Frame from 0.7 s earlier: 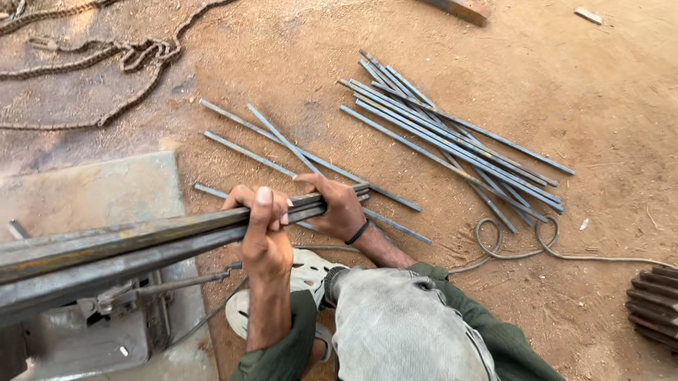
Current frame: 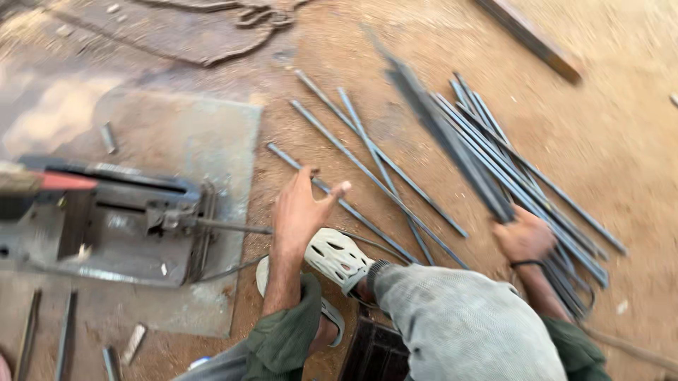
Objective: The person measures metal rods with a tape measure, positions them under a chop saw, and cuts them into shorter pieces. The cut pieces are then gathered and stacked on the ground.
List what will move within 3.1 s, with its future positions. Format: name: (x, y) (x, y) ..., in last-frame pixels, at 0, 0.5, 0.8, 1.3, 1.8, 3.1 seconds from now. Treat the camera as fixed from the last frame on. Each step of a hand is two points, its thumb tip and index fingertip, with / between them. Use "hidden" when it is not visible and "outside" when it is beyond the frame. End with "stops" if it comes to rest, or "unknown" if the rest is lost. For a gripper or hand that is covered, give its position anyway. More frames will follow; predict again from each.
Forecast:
bundle of cut metal rods: (450, 143) (506, 190) (491, 182) (521, 183) stops
blue-gray metal rod: (381, 153) (381, 153) (381, 153) (381, 153) (381, 153) (383, 120)
blue-gray metal rod: (387, 177) (387, 177) (387, 177) (387, 177) (387, 177) (399, 149)
blue-gray metal rod: (379, 185) (379, 185) (379, 185) (379, 185) (379, 185) (380, 136)
blue-gray metal rod: (344, 205) (344, 205) (344, 205) (344, 205) (344, 205) (376, 151)
left hand: (350, 181)/(316, 164) (285, 157)/(260, 150) (315, 178)/(296, 165) (336, 202)/(330, 184) (326, 194)/(313, 184) (319, 198)/(303, 185)
right hand: (492, 219)/(508, 204) (517, 227)/(537, 216) (508, 213)/(517, 208) (383, 221)/(411, 182) (381, 217)/(421, 171) (403, 201)/(422, 180)

